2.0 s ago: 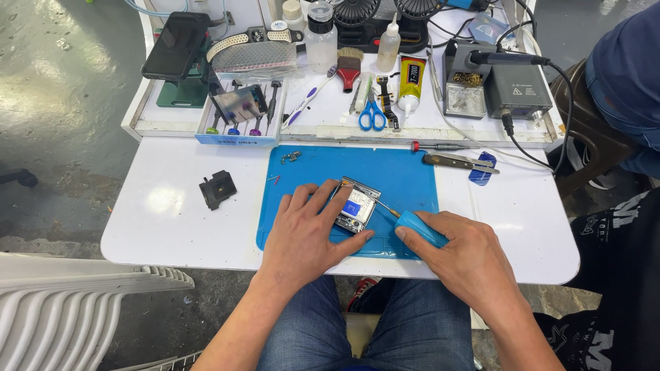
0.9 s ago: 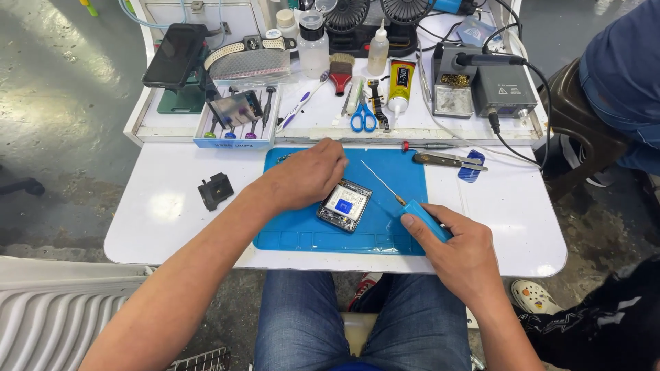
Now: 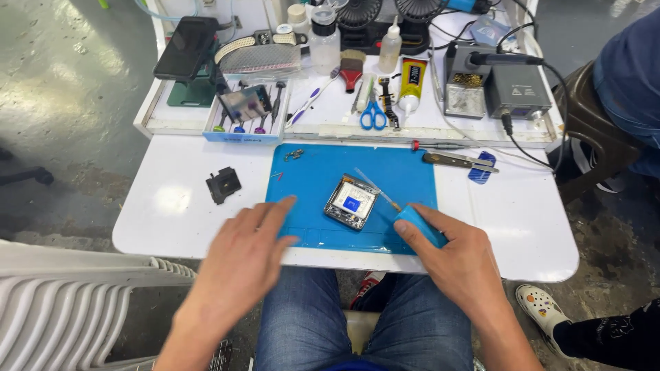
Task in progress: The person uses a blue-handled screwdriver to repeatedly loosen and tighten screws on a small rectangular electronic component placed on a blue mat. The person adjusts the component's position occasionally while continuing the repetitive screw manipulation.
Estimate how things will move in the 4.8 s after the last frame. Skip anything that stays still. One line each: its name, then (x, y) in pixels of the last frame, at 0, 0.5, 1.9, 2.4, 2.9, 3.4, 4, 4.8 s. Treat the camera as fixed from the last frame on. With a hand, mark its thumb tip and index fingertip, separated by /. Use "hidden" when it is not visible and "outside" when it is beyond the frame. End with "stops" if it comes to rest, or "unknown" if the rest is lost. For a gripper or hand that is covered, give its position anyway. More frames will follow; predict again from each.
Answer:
left hand: (299, 241)/(293, 202) (369, 226)/(345, 178) (369, 225)/(346, 182) stops

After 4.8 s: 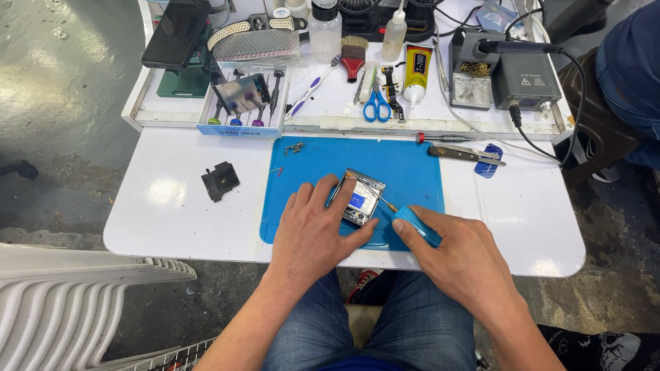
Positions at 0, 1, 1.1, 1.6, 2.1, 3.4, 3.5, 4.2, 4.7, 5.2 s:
left hand: (374, 223)/(351, 179) (375, 223)/(350, 179) (374, 223)/(350, 179) (375, 223)/(351, 179) (374, 223)/(351, 177) (378, 225)/(330, 158) stops

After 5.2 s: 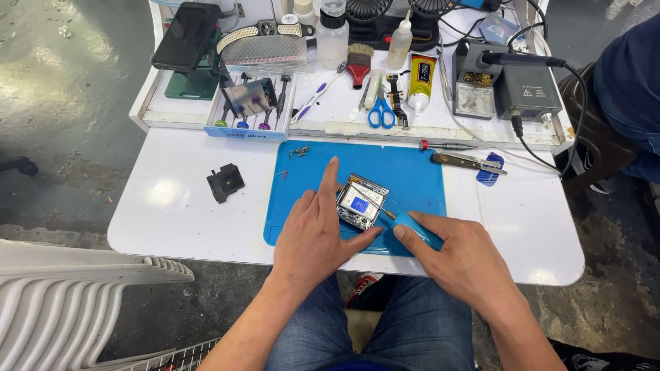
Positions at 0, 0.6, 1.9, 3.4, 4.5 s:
blue-handled screwdriver tool: (408, 224) (418, 220) (390, 321) (409, 234) (404, 234)
left hand: (380, 231)/(335, 161) (346, 197)/(336, 175) (291, 321)/(287, 323) (383, 228)/(336, 153) (382, 228)/(337, 156)
right hand: (399, 231)/(410, 214) (411, 226)/(413, 211) (390, 343)/(377, 302) (400, 246)/(407, 222) (396, 249)/(406, 221)

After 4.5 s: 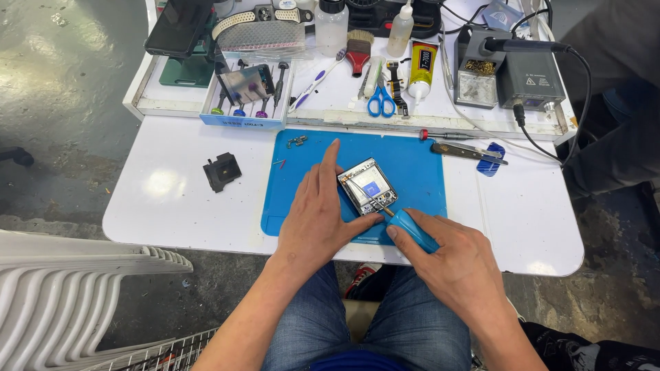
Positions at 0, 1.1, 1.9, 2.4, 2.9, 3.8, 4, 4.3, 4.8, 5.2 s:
left hand: (381, 216)/(337, 143) (381, 217)/(339, 140) (382, 218)/(341, 141) (382, 217)/(340, 141) (382, 217)/(341, 141) (382, 217)/(340, 140) (383, 217)/(340, 140) (382, 217)/(340, 141) (382, 217)/(339, 140) (350, 178)/(349, 161)
right hand: (396, 237)/(406, 210) (397, 243)/(406, 212) (396, 240)/(404, 215) (395, 241)/(403, 216) (395, 240)/(402, 215) (394, 240)/(403, 213) (394, 240)/(401, 214) (395, 240)/(401, 214) (401, 234)/(405, 213) (409, 229)/(414, 209)

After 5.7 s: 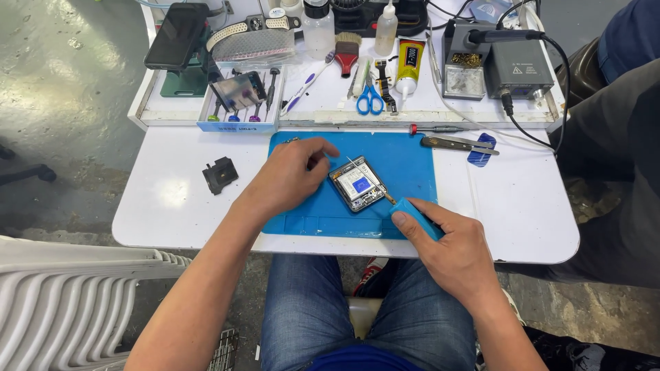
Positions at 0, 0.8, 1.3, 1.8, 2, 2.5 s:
blue-handled screwdriver tool: (406, 210) (331, 345) (334, 339) (448, 244) (448, 208) (417, 202)
left hand: (321, 157)/(334, 153) (240, 343)/(247, 349) (202, 335)/(212, 346) (273, 285)/(251, 289) (390, 220)/(320, 154) (351, 212)/(313, 146)
right hand: (399, 209)/(401, 204) (328, 365)/(319, 333) (334, 357)/(330, 325) (447, 252)/(444, 233) (450, 208)/(443, 201) (407, 211)/(418, 194)

